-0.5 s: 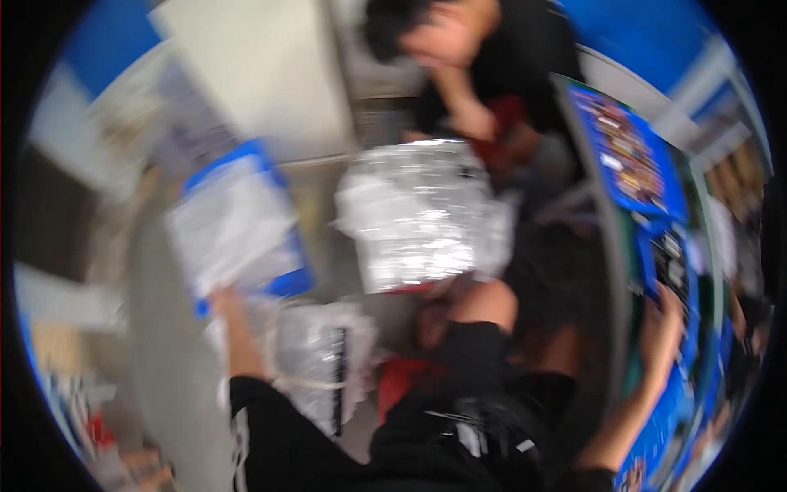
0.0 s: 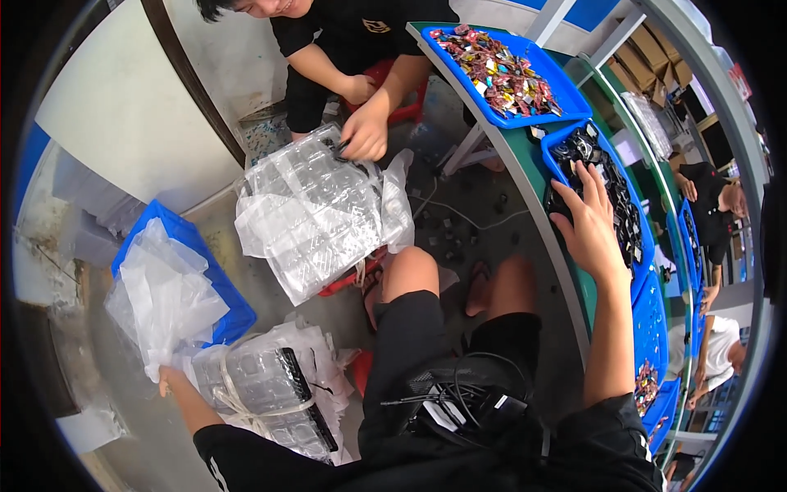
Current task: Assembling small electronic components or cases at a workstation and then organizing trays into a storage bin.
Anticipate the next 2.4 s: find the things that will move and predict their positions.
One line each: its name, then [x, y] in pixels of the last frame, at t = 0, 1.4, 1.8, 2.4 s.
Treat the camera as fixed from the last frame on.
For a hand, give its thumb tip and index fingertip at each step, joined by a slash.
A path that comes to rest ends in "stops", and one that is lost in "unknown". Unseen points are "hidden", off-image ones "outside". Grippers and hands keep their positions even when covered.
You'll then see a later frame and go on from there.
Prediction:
translucent white wrapping sheet: [165, 295] [144, 306] stops
small black square case: hidden [163, 294] [281, 215] hidden
right hand: [560, 218]/[561, 186] [575, 207]/[579, 176] [315, 225]/[299, 192] [398, 186]/[388, 169]

